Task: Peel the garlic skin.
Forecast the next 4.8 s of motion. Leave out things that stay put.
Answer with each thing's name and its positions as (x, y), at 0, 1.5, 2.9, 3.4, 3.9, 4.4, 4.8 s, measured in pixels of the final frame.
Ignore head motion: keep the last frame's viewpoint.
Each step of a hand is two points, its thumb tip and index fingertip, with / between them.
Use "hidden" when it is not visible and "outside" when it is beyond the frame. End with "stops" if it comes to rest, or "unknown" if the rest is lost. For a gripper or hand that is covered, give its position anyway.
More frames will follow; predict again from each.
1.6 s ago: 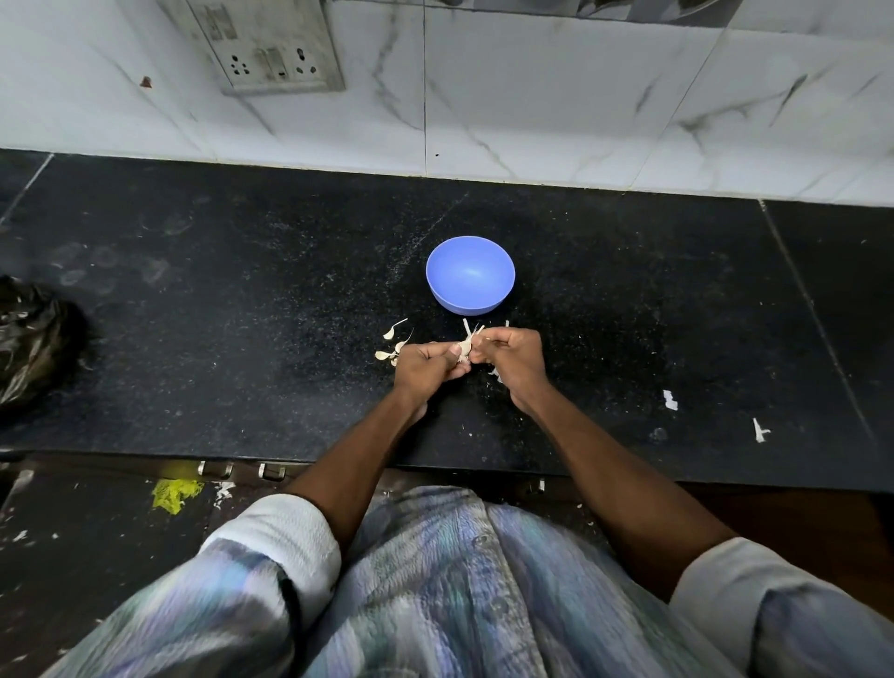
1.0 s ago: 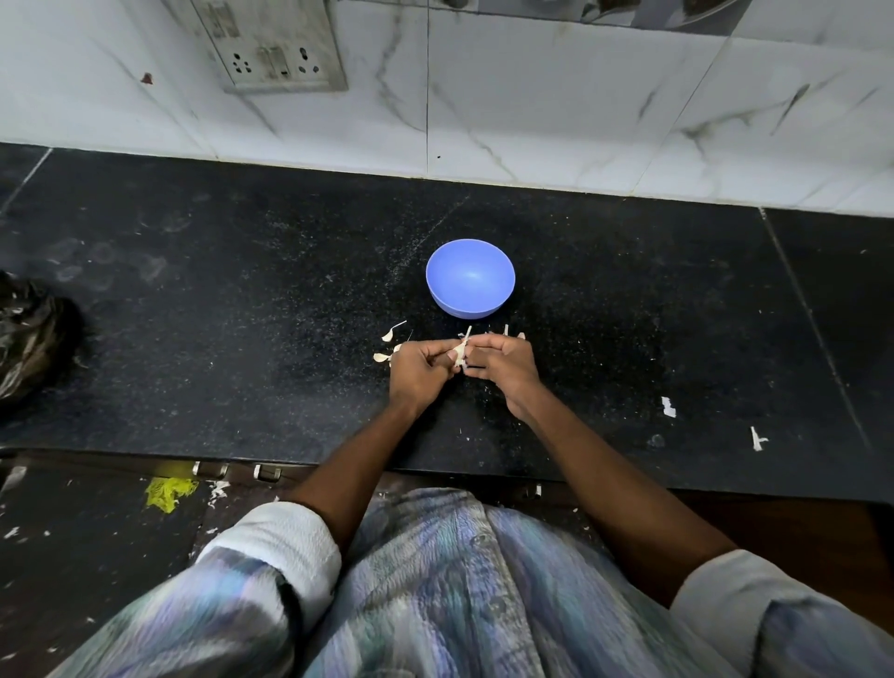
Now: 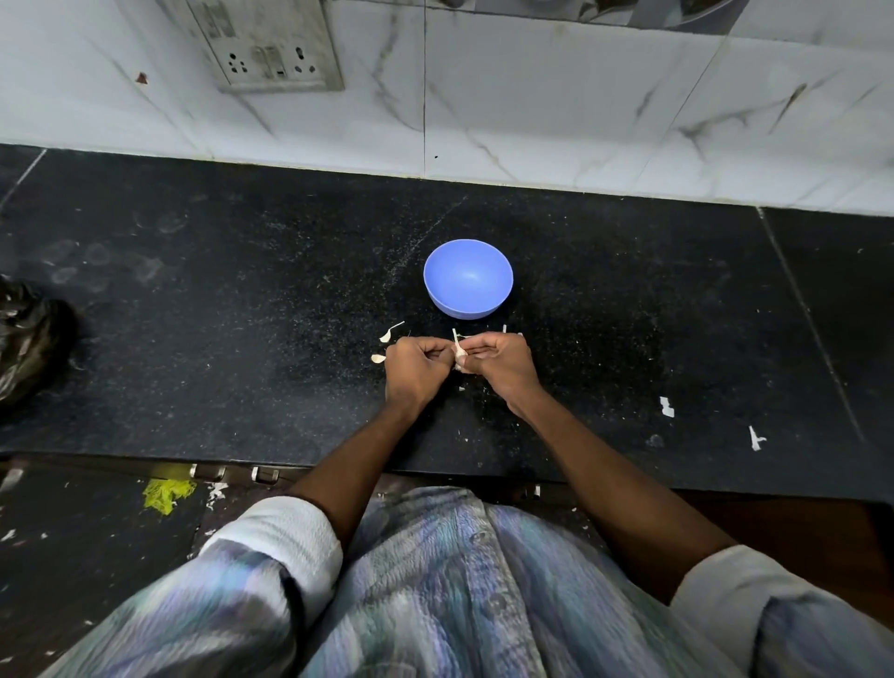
left hand: (450, 351)/(456, 349) (445, 357)/(451, 346) (421, 343)/(424, 329) (435, 348)/(442, 342) (452, 347)/(451, 342) (455, 349)/(453, 346) (442, 366)/(456, 350)
right hand: (459, 365)/(461, 349) (457, 358)/(455, 345) (444, 357)/(445, 346) (442, 353)/(443, 343) (454, 348)/(455, 341) (461, 359)/(462, 347) (461, 359)/(461, 350)

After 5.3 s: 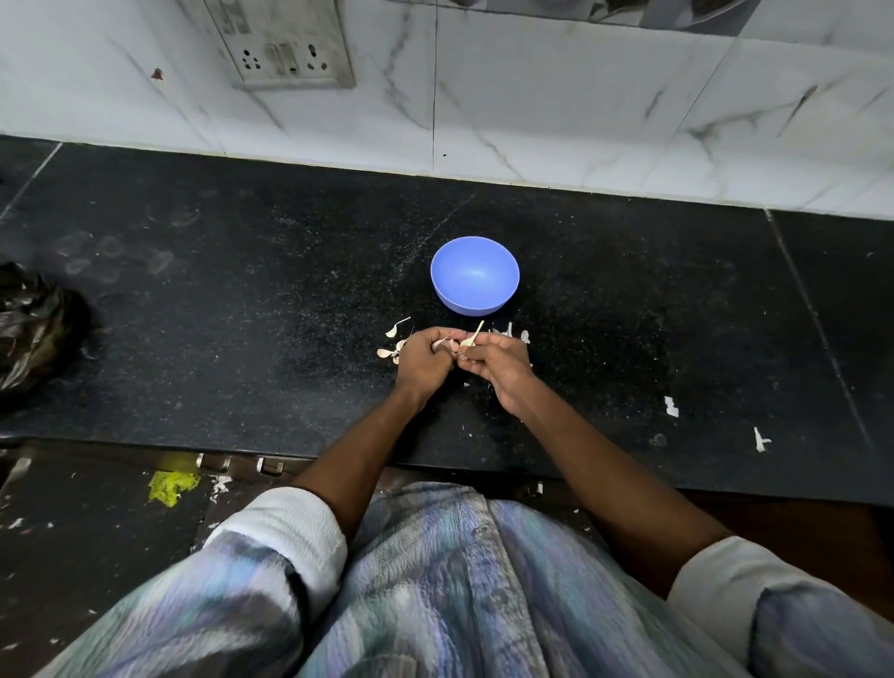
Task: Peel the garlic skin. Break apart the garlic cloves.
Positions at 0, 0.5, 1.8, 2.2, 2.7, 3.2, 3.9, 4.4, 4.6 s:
garlic bulb with stem: (467, 344) (455, 342) (453, 337) (454, 339) (452, 344) (449, 332) (446, 328) hidden hidden
left hand: (443, 351)/(464, 340) (428, 338)/(434, 327) (448, 332)/(450, 335) (440, 340)/(448, 336) (437, 346)/(444, 339) (412, 325)/(421, 313) (405, 335)/(422, 325) (395, 336)/(407, 328) (360, 359)/(382, 329)
right hand: (462, 358)/(459, 347) (453, 347)/(453, 338) (451, 349)/(451, 337) (456, 351)/(458, 338) (455, 350)/(455, 337) (451, 334)/(448, 330) (448, 331)/(443, 325) (502, 346)/(494, 337) (446, 355)/(433, 348)

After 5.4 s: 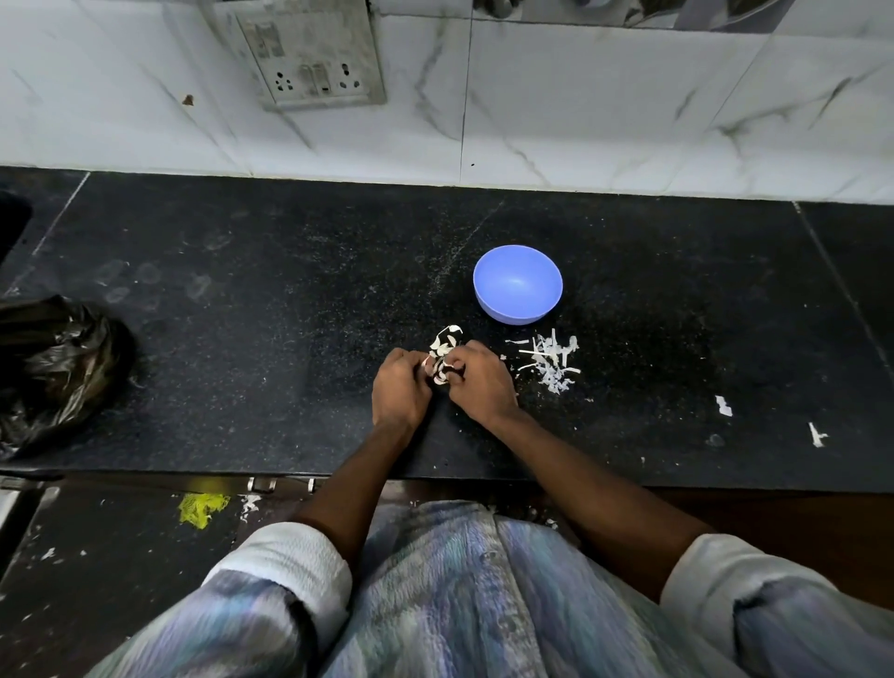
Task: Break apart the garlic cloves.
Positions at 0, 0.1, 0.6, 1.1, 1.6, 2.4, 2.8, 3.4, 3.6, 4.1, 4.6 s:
garlic clove: hidden hidden hidden (468, 340) (501, 342) (513, 348) (512, 359) (506, 352) (508, 354) stops
left hand: (420, 368)/(429, 364) (423, 361)/(432, 357) (407, 368)/(416, 356) (419, 349)/(429, 343) (497, 353)/(506, 341) (507, 357)/(513, 347) (506, 366)/(511, 355) (498, 358)/(501, 349) (499, 361)/(501, 365) (503, 359)/(507, 360) (506, 360)/(510, 360)
right hand: (456, 379)/(447, 370) (453, 368)/(443, 359) (440, 376)/(430, 370) (478, 341)/(470, 335) (504, 335)/(506, 343) (524, 352)/(519, 350) (523, 363)/(515, 362) (517, 353)/(510, 357) (520, 357)/(512, 359) (525, 360)/(513, 362) (527, 361)/(520, 362)

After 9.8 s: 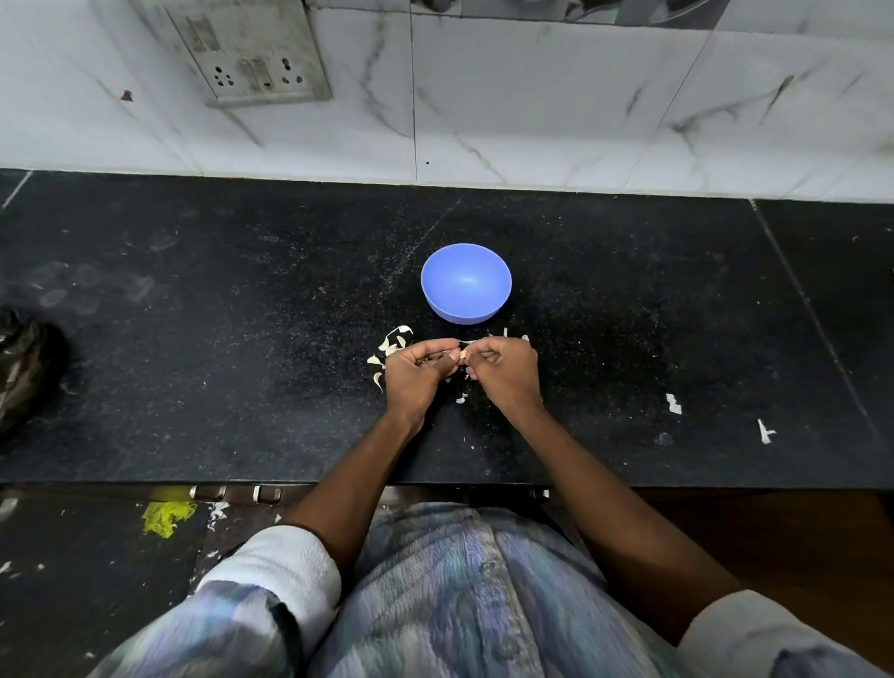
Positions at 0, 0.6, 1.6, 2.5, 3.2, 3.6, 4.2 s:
left hand: (457, 359)/(455, 347) (457, 357)/(454, 343) (455, 357)/(450, 340) (465, 362)/(457, 347) (448, 366)/(455, 363) (464, 362)/(467, 363) (462, 358)/(468, 353)

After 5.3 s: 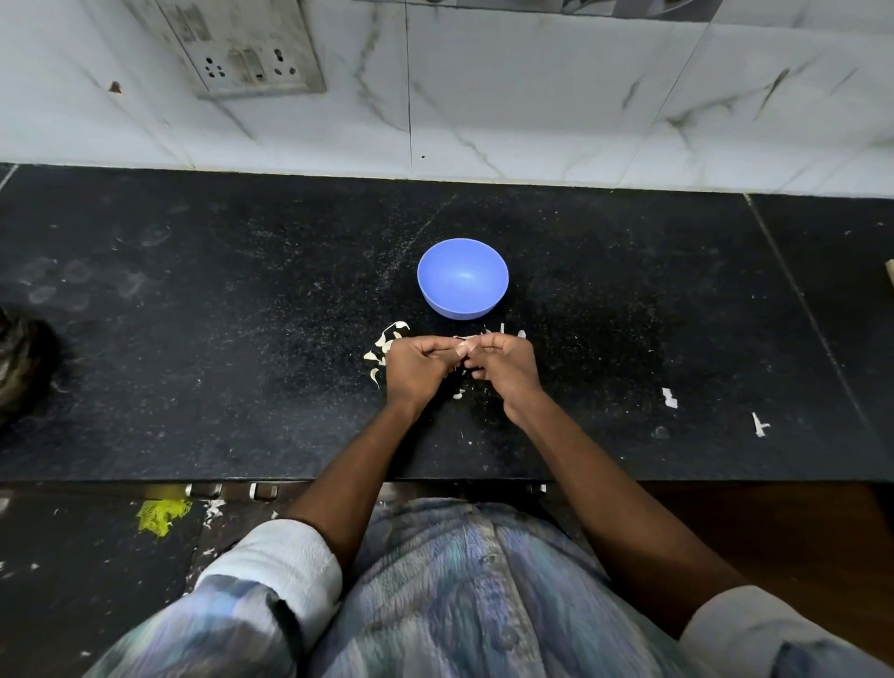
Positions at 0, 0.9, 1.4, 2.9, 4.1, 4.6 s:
left hand: (465, 350)/(463, 344) (466, 362)/(471, 356) (461, 351)/(466, 356) (463, 353)/(471, 360) (463, 355)/(469, 354) (460, 353)/(466, 353)

